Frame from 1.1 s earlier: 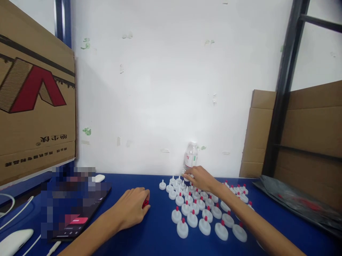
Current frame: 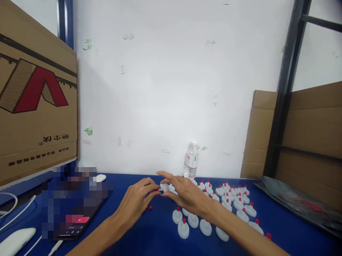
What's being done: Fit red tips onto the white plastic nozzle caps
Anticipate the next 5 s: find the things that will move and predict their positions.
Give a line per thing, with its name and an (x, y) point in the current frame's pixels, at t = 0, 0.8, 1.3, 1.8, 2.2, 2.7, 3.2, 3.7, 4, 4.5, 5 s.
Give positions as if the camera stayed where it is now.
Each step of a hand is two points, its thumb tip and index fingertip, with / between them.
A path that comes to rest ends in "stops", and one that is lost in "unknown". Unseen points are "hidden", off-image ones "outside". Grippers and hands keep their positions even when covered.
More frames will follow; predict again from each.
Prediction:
white nozzle cap: (165, 188) (170, 179) hidden hidden hidden hidden hidden hidden hidden hidden hidden
white nozzle cap: hidden hidden hidden hidden (181, 178) (167, 189) (166, 185) (163, 189) hidden hidden hidden
small red tip: (160, 189) (166, 177) hidden hidden hidden hidden hidden hidden hidden hidden hidden
small red tip: hidden hidden hidden (155, 193) (159, 185) (161, 187) (160, 186) hidden hidden hidden hidden
left hand: (158, 191)/(162, 190) (159, 192)/(163, 187) (151, 206)/(151, 209) (155, 195)/(155, 200) (158, 187)/(162, 189) (162, 186)/(164, 188) (162, 183)/(164, 196) (163, 184)/(159, 202) (157, 179)/(156, 193) (150, 195)/(146, 196) (150, 203)/(150, 203)
right hand: (163, 196)/(156, 172) (174, 182)/(169, 182) (188, 178)/(185, 180) (184, 178)/(184, 182) (177, 179)/(176, 176) (164, 199)/(159, 184) (162, 193)/(160, 185) (165, 193)/(162, 198) (171, 185)/(161, 187) unknown

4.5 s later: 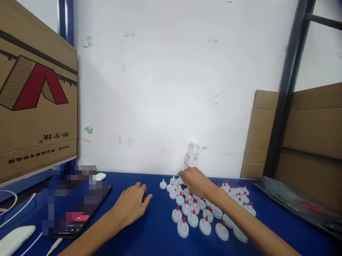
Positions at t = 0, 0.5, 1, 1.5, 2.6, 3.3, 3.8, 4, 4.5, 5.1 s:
small red tip: hidden hidden hidden (154, 199) (157, 181) (158, 186) (157, 185) hidden hidden hidden
left hand: (150, 194)/(147, 195) (150, 202)/(150, 201) (150, 201)/(152, 205) (150, 202)/(155, 202) (157, 181)/(159, 182) (159, 183)/(159, 196) (156, 188)/(148, 203) (152, 215)/(144, 222) (148, 226)/(137, 234) (152, 213)/(146, 224)

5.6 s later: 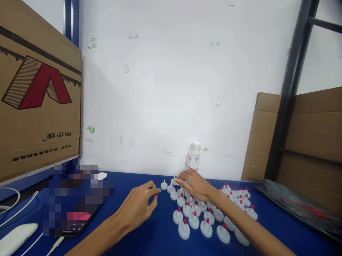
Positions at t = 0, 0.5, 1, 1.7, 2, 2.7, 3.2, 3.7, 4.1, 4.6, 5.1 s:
small red tip: (160, 191) (160, 187) (168, 180) (176, 173) hidden hidden hidden hidden hidden hidden hidden
small red tip: hidden hidden hidden hidden hidden (153, 193) (158, 187) (161, 187) (161, 187) (160, 188) (165, 187)
left hand: (156, 196)/(163, 197) (157, 188)/(163, 189) (159, 189)/(160, 198) (152, 201)/(150, 201) (150, 204)/(150, 206) (154, 195)/(155, 201) (158, 189)/(162, 191) (160, 188)/(164, 190) (162, 190)/(168, 191) (160, 188)/(163, 193) (165, 184)/(160, 200)
right hand: (176, 180)/(179, 187) (167, 199)/(162, 188) (167, 198)/(164, 201) (177, 176)/(176, 182) (176, 182)/(182, 193) (176, 180)/(182, 191) (171, 192)/(172, 190) (171, 189)/(167, 190) (167, 191)/(166, 190) (163, 195)/(162, 181) (164, 197)/(162, 180)

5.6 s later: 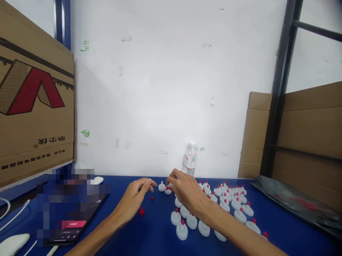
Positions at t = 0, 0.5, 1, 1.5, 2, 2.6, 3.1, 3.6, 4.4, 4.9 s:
white nozzle cap: (168, 190) (165, 206) stops
white nozzle cap: hidden hidden hidden (167, 188) (166, 189) (160, 188) (173, 184) (174, 198) (169, 200) (169, 200)
small red tip: (167, 188) (166, 193) (165, 199) stops
small red tip: (152, 198) (152, 196) (155, 192) (159, 187) (161, 189) (165, 186) (169, 185) hidden hidden (171, 192)
left hand: (152, 178)/(157, 188) (154, 196)/(155, 195) (153, 188)/(152, 193) (159, 188)/(163, 189) (160, 189)/(165, 194) (158, 184)/(162, 196) (154, 200)/(144, 201) (149, 203)/(144, 211) (155, 200)/(150, 203) (153, 204)/(152, 207)
right hand: (171, 185)/(167, 186) (161, 198)/(164, 195) (180, 189)/(181, 192) (163, 190)/(165, 188) (159, 201)/(162, 189) (162, 193)/(162, 195) (171, 184)/(169, 184) (171, 192)/(174, 191) (171, 194)/(173, 194) (172, 192)/(174, 194)

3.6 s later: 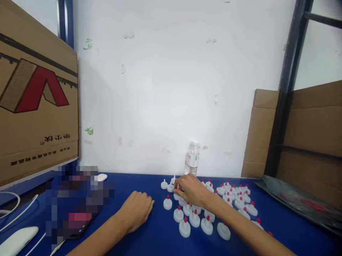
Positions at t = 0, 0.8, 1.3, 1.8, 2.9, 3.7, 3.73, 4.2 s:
white nozzle cap: (177, 196) (171, 200) stops
white nozzle cap: (170, 188) (170, 188) (170, 188) hidden (165, 185) (171, 181) (171, 180) (173, 187)
small red tip: hidden hidden (155, 199) hidden (160, 184) hidden hidden hidden
left hand: (152, 201)/(147, 208) (157, 197)/(152, 200) (156, 201)/(154, 204) (157, 197)/(157, 202) (158, 185)/(165, 185) (159, 186)/(160, 190) (158, 189)/(159, 190) (153, 203)/(154, 205)
right hand: (173, 190)/(176, 189) (174, 192)/(176, 192) (174, 190)/(177, 192) (170, 191)/(166, 186) (165, 191)/(162, 181) (169, 187)/(162, 189) (171, 186)/(163, 187) (175, 185)/(170, 187)

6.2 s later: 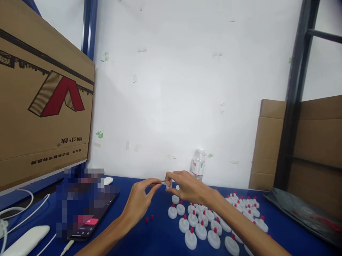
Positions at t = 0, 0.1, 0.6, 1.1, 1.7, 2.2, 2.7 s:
white nozzle cap: (168, 184) (167, 185) (161, 193) (156, 201) stops
white nozzle cap: (179, 188) (179, 188) (179, 188) (179, 188) (177, 176) (170, 182) (169, 183)
small red tip: (162, 183) (162, 183) (159, 189) (157, 195) stops
small red tip: (152, 217) (152, 217) (152, 217) (152, 217) (157, 197) (161, 183) (163, 182)
left hand: (161, 182)/(165, 184) (161, 183)/(165, 184) (157, 185)/(160, 197) (154, 195)/(159, 196) (154, 216)/(148, 223) (160, 183)/(162, 186) (162, 184)/(165, 184)
right hand: (168, 191)/(168, 188) (169, 190)/(168, 190) (176, 194)/(162, 197) (174, 177)/(182, 189) (175, 178)/(173, 175) (172, 189)/(163, 173) (170, 188)/(161, 174)

